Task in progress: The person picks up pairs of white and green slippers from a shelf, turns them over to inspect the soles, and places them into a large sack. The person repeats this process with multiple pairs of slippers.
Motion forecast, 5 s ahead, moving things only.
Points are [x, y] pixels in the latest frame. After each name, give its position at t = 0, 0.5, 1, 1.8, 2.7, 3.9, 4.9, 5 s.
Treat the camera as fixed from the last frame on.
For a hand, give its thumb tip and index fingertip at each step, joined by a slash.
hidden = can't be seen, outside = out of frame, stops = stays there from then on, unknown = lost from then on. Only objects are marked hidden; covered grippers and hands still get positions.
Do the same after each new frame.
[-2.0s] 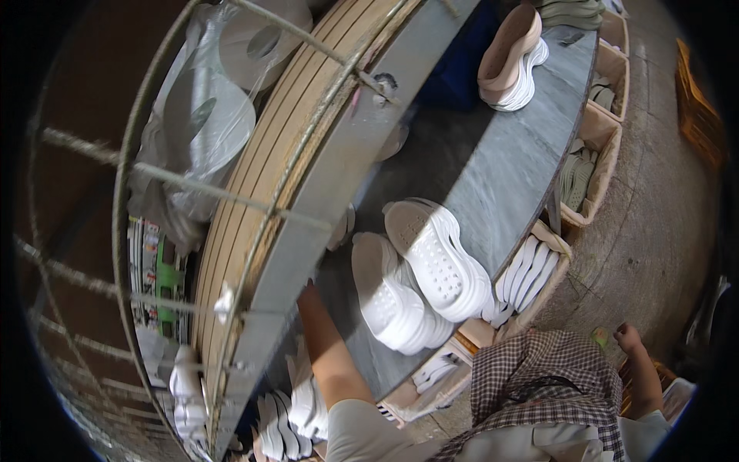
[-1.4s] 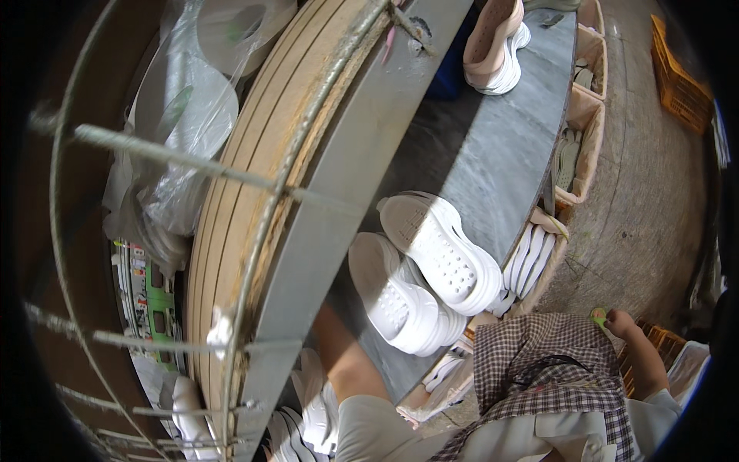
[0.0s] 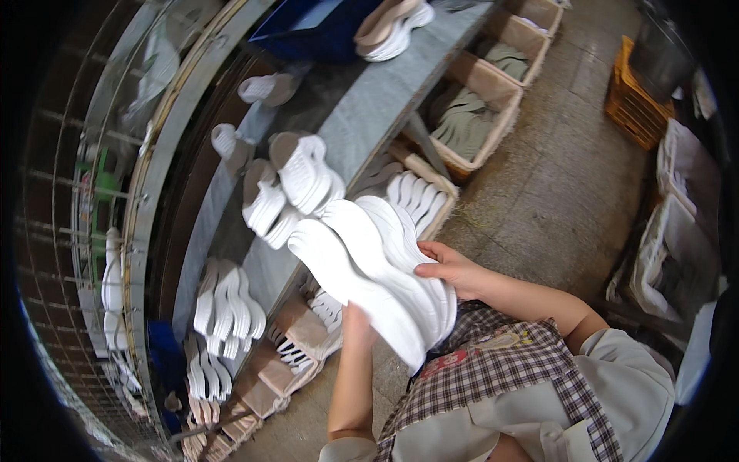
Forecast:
stack of white soles with grey treads: [375, 277] [437, 260] [453, 263] [455, 258] [438, 215] [454, 220] [461, 242] [460, 243]
left hand: [358, 283]/[370, 266] [406, 224]/[434, 227] [424, 227]/[449, 232] [425, 226]/[449, 232] [415, 212]/[435, 200] [403, 215]/[424, 200] [399, 253]/[424, 234] [399, 255]/[425, 235]
right hand: [414, 264]/[414, 247] [481, 234]/[451, 258] [498, 238]/[462, 262] [499, 234]/[465, 256] [496, 257]/[512, 199] [510, 269]/[509, 191] [556, 219]/[518, 218] [554, 223]/[516, 219]

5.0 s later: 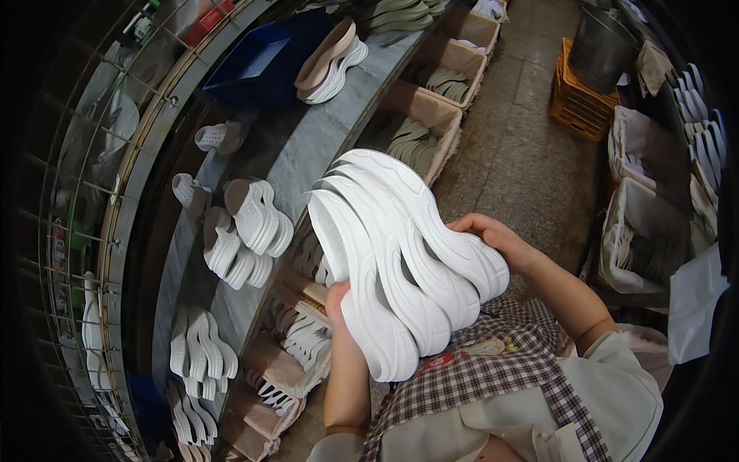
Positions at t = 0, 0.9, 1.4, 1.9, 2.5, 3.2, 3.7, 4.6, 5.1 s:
stack of white soles with grey treads: [398, 263] [389, 270] [385, 259] [383, 268] [384, 277] [366, 291] [387, 292] [399, 284] [422, 299]
single white sole: [219, 240] [219, 240] [219, 240] [219, 240] [219, 240] [219, 240] [219, 240] [352, 239] [387, 290]
left hand: [345, 283]/[369, 262] [340, 288]/[360, 265] [342, 289]/[365, 263] [346, 285]/[370, 256] [335, 274]/[358, 256] [317, 284]/[337, 256] [359, 278]/[344, 256] [364, 344]/[333, 319] [375, 271]/[369, 272]
right hand: [482, 229]/[448, 233] [469, 271]/[441, 249] [480, 222]/[420, 206] [467, 259]/[414, 237] [460, 268]/[419, 247] [459, 265]/[414, 254] [417, 282]/[398, 265] [402, 262]/[400, 245] [421, 278]/[414, 258]

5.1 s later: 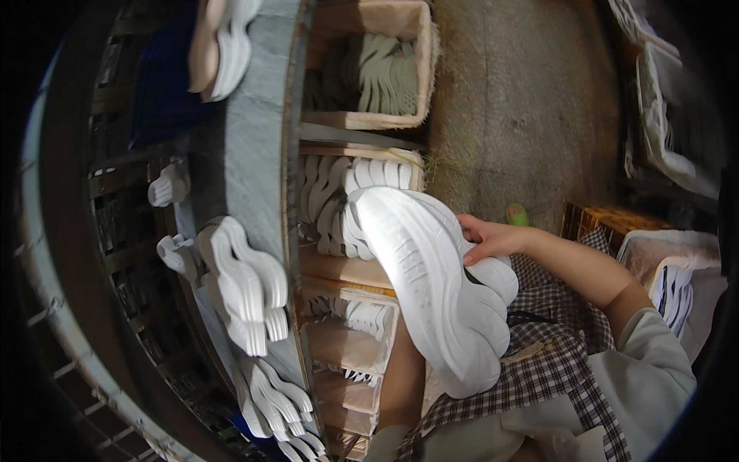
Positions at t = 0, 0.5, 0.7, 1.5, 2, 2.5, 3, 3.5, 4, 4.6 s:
stack of white soles with grey treads: [468, 277] [374, 244] [282, 256] [280, 233] hidden hidden hidden hidden hidden hidden
single white sole: [421, 283] [378, 284] [321, 271] [261, 220] hidden hidden hidden hidden hidden hidden
pair of white soles with grey treads: [179, 254] [179, 254] [179, 254] [179, 254] [179, 254] [179, 254] [189, 251] [259, 284] [404, 292] [442, 276]
left hand: [401, 260]/[395, 254] [376, 259]/[368, 258] [291, 271]/[278, 273] [274, 236]/[253, 241] [418, 295]/[390, 275] [190, 292]/[189, 297] [194, 262]/[196, 253] [314, 350]/[306, 297] [380, 270]/[366, 233] [415, 261]/[405, 230]
right hand: [460, 262]/[442, 224] [386, 272]/[393, 235] [334, 257]/[334, 231] [345, 278]/[338, 274] [474, 291]/[472, 287] [488, 241]/[488, 234] [467, 258]/[470, 252] [351, 230]/[318, 211] [447, 217]/[395, 243] [476, 209]/[437, 242]

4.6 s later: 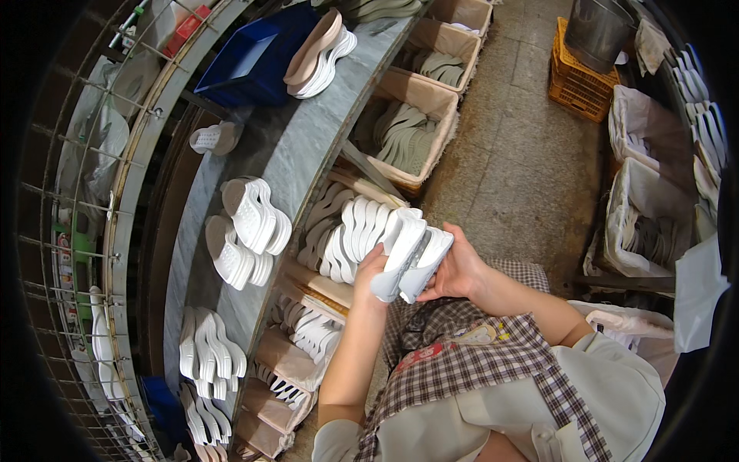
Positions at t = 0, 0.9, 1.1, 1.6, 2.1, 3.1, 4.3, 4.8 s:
pair of white soles with grey treads: [411, 256] [385, 234] [381, 228] [370, 231] [362, 240] [352, 245] [195, 272] [211, 246]
left hand: [391, 256]/[388, 242] [375, 241]/[356, 217] [376, 242]/[359, 217] [367, 244]/[362, 221] [370, 256]/[361, 232] [324, 265]/[344, 233] [194, 279]/[201, 272] [201, 248]/[210, 246]
right hand: [443, 221]/[410, 246] [428, 250]/[408, 218] [430, 263]/[409, 221] [423, 280]/[406, 232] [425, 287]/[406, 234] [456, 239]/[405, 216] [367, 286]/[352, 261] [382, 271]/[376, 261]

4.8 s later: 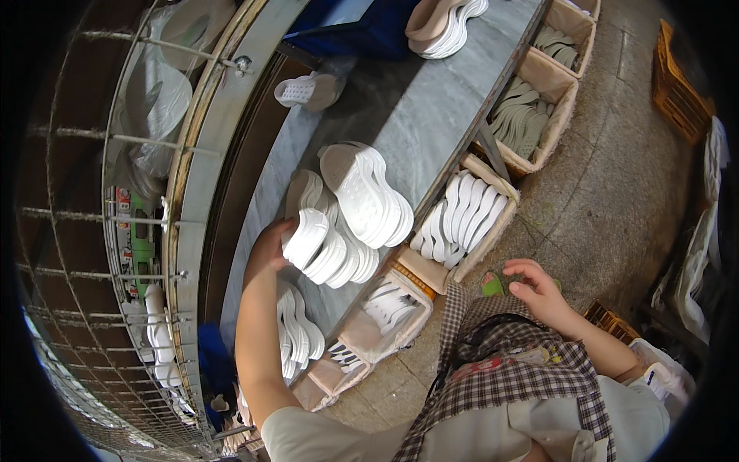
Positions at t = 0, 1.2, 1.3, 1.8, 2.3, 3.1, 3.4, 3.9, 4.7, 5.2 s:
pair of white soles with grey treads: [307, 91] hidden hidden [507, 220] [572, 313] [549, 336] [548, 359] [543, 319] [542, 311] [557, 302]
left hand: [291, 221]/[301, 217] [360, 335]/[350, 317] [394, 335]/[388, 310] [507, 223]/[479, 197] [531, 266]/[561, 257] [512, 296]/[531, 265] [517, 309]/[548, 275] [514, 296]/[508, 255] [501, 267]/[515, 246] [490, 305]/[508, 258]
right hand: [512, 286]/[506, 272] [360, 71]/[359, 74] [377, 69]/[373, 71] [575, 286]/[577, 203] [604, 293]/[596, 269] [578, 356]/[578, 291] [565, 371]/[572, 306] [546, 364]/[559, 298] [574, 296]/[568, 283] [623, 296]/[587, 253]

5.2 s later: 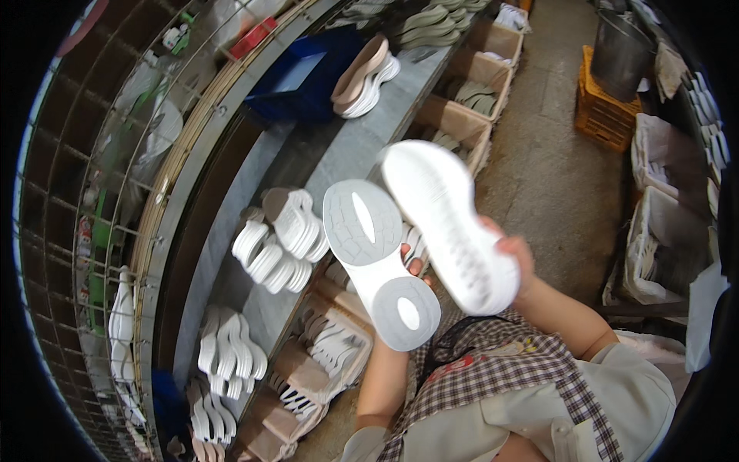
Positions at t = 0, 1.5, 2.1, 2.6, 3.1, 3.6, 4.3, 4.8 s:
pair of white soles with grey treads: [416, 245] [404, 241] [280, 198] [273, 209] stops
pair of olive green soles: hidden hidden hidden hidden [346, 30] [346, 30] [323, 58] [347, 17]
left hand: [382, 276]/[394, 243] [414, 251]/[385, 226] [232, 280]/[235, 276] [235, 280]/[243, 275] [379, 173]/[376, 171] [419, 34]/[421, 47] [331, 62]/[326, 69] [352, 25]/[355, 22]
right hand: [498, 247]/[460, 227] [420, 269]/[436, 215] [281, 173]/[279, 196] [278, 177]/[279, 203] [488, 201]/[485, 203] [569, 165]/[567, 165] [545, 92]/[543, 92] [530, 79]/[528, 80]

